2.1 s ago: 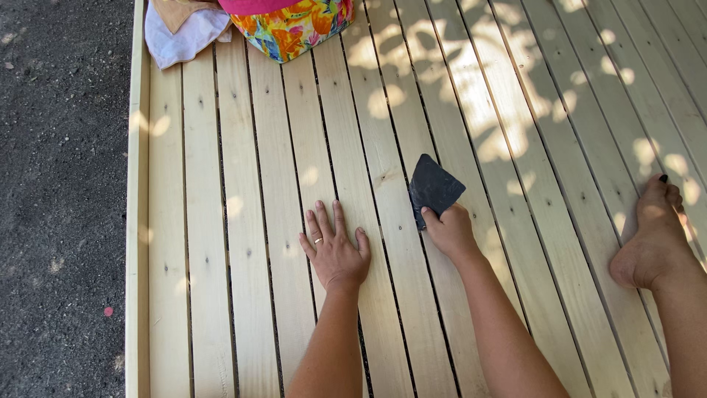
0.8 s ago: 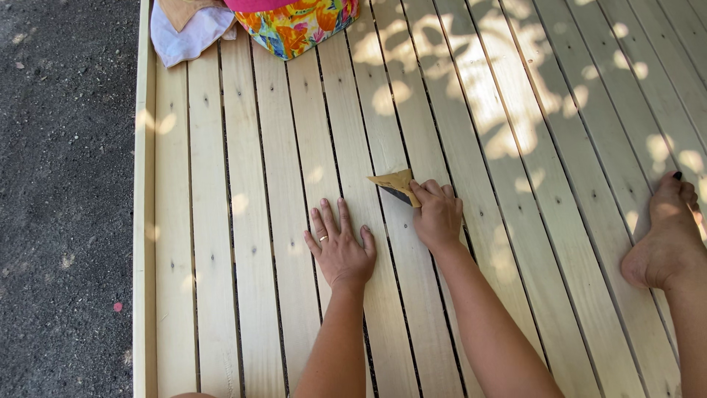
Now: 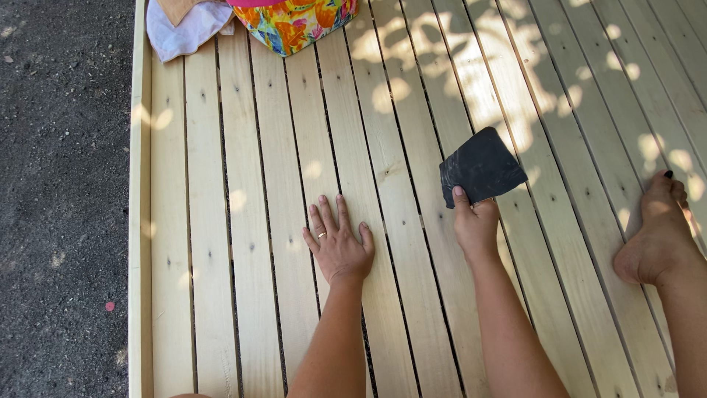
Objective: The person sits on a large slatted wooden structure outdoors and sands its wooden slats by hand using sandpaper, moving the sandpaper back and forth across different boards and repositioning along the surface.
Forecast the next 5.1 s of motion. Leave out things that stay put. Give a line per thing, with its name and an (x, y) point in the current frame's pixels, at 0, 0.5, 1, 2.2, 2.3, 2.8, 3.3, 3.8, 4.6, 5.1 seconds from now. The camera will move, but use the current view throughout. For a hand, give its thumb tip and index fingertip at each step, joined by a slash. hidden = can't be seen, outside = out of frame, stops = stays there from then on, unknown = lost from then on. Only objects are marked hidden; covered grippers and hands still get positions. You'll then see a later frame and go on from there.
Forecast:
folded black and tan sandpaper: (482, 168) (404, 231) (406, 225) (465, 197) (466, 201) (393, 222) (449, 210) (409, 238) (393, 252) (389, 242)
right hand: (454, 191)/(450, 188) (424, 251)/(416, 220) (420, 245)/(413, 216) (449, 220)/(442, 220) (447, 221)/(441, 217) (412, 244)/(414, 224) (442, 232)/(442, 224) (428, 250)/(424, 220) (410, 257)/(419, 230) (416, 249)/(413, 216)

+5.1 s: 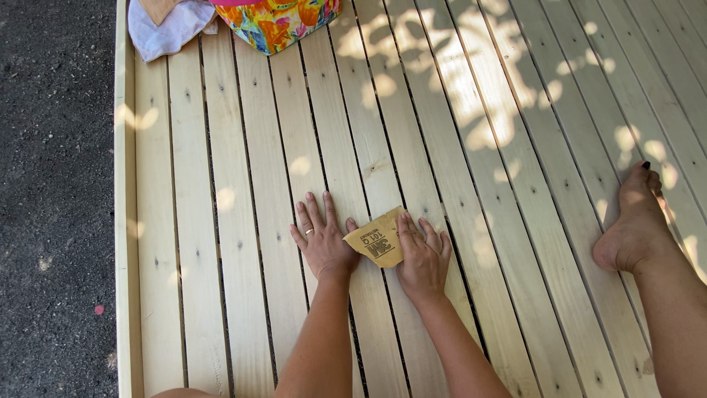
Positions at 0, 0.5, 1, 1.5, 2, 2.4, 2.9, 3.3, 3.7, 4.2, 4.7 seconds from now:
folded black and tan sandpaper: (378, 238) (376, 239) (368, 213) (357, 170) (375, 283) (358, 135) (400, 342) (344, 146) (392, 360) (340, 190) (370, 242)
left hand: (348, 219)/(323, 189) (347, 220)/(321, 190) (343, 224)/(322, 193) (337, 229)/(325, 192) (320, 230)/(301, 200) (322, 243)/(303, 209) (318, 234)/(305, 206) (319, 236)/(305, 206) (323, 232)/(310, 203) (324, 228)/(309, 199) (341, 246)/(344, 238)
right hand: (405, 245)/(401, 211) (404, 243)/(398, 210) (396, 222)/(388, 188) (365, 187)/(368, 152) (380, 304)/(391, 264) (348, 144)/(362, 111) (410, 361)/(396, 307) (331, 158)/(339, 124) (405, 380)/(381, 326) (330, 208)/(332, 172) (366, 251)/(366, 218)

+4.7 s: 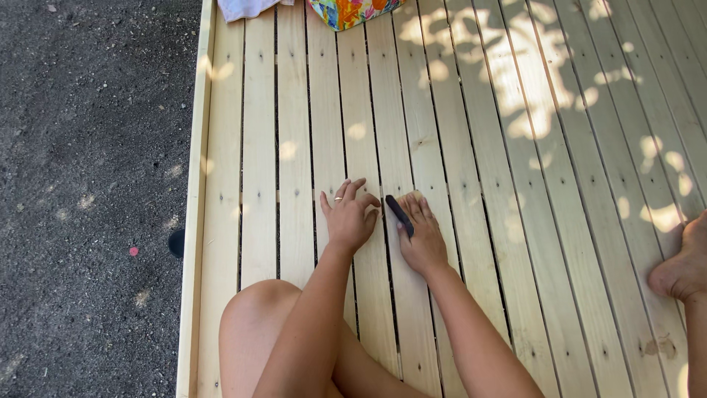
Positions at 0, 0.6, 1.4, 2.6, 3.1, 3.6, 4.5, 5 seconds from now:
folded black and tan sandpaper: (402, 213) (406, 196) (402, 196) (384, 213) (396, 278) (392, 171) (415, 232) (538, 303)
left hand: (373, 215)/(376, 208) (374, 218)/(377, 214) (357, 200)/(357, 192) (334, 194)/(325, 163) (339, 194)/(337, 166) (340, 193)/(339, 167) (342, 188)/(338, 165) (466, 222)/(468, 196)
right hand: (397, 221)/(401, 191) (401, 199)/(401, 175) (399, 201)/(398, 178) (380, 229)/(378, 195) (397, 298)/(388, 259) (377, 185)/(385, 152) (405, 252)/(409, 214) (520, 303)/(526, 284)

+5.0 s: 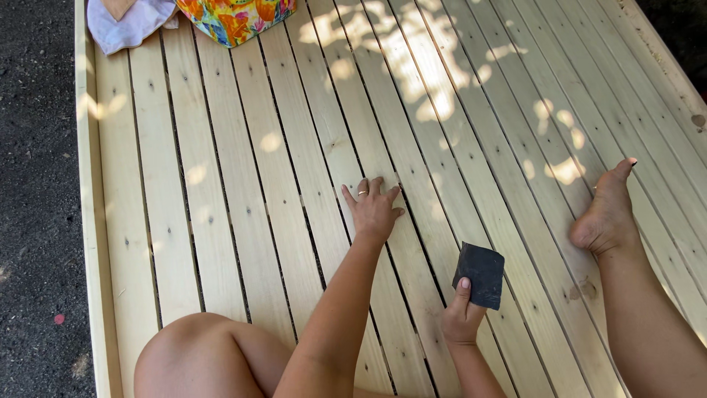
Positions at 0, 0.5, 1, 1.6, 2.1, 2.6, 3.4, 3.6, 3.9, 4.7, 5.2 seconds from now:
folded black and tan sandpaper: (479, 275) (420, 210) (263, 167) (245, 193) (401, 243) (378, 183) (397, 252) (364, 155) (416, 262) (414, 316) (429, 228)
left hand: (401, 213)/(399, 187) (336, 181)/(330, 184) (17, 277)/outside (153, 277)/(146, 265) (210, 201)/(189, 172) (316, 212)/(296, 185) (311, 210)/(291, 181) (311, 209)/(291, 181) (311, 214)/(295, 187) (361, 265)/(347, 236) (363, 264)/(348, 234)
right hand: (464, 280)/(467, 260) (409, 221)/(405, 204) (257, 182)/(254, 168) (238, 213)/(240, 212) (401, 259)/(401, 226) (362, 190)/(367, 158) (399, 268)/(386, 229) (349, 162)/(352, 132) (402, 279)/(404, 242) (401, 332)/(406, 293) (432, 226)/(421, 221)

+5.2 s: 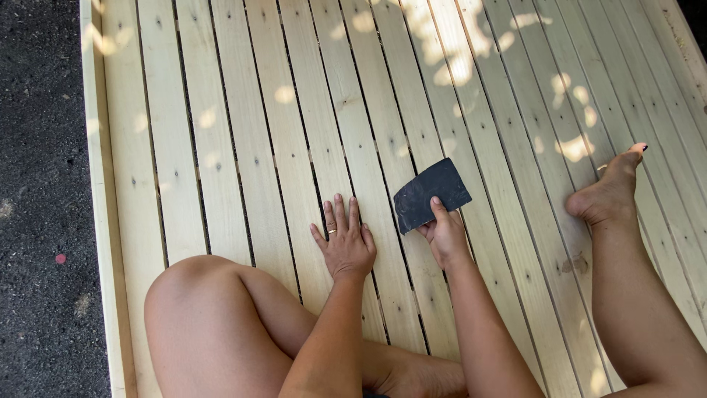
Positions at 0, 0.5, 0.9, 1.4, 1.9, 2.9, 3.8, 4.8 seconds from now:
folded black and tan sandpaper: (431, 196) (427, 220) (422, 229) (417, 225) (418, 241) (386, 217) (380, 211) (385, 215)
right hand: (434, 193)/(423, 188) (431, 227)/(426, 234) (422, 235)/(417, 239) (414, 231)/(410, 224) (419, 246)/(418, 260) (400, 234)/(391, 213) (399, 231)/(389, 210) (399, 238)/(390, 214)

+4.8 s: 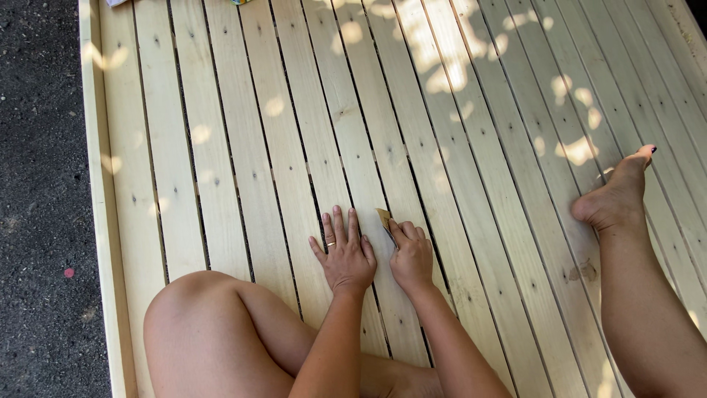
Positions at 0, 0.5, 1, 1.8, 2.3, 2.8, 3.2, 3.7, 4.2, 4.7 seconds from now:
folded black and tan sandpaper: (387, 223) (385, 230) (440, 269) (375, 151) (370, 158) (406, 305) (355, 103) (428, 303) (404, 117) (434, 237)
left hand: (362, 239)/(349, 210) (362, 238)/(349, 209) (363, 235)/(350, 205) (333, 210)/(312, 180) (331, 210)/(314, 182) (326, 208)/(314, 184) (329, 213)/(322, 188) (356, 209)/(347, 181) (369, 211)/(361, 183) (372, 209)/(360, 179)
right hand: (402, 246)/(392, 222) (401, 248)/(392, 226) (448, 294)/(441, 262) (356, 167)/(357, 137) (350, 175)/(350, 146) (406, 333)/(384, 288) (334, 116)/(334, 89) (420, 325)/(408, 280) (383, 132)/(388, 101) (425, 259)/(421, 220)

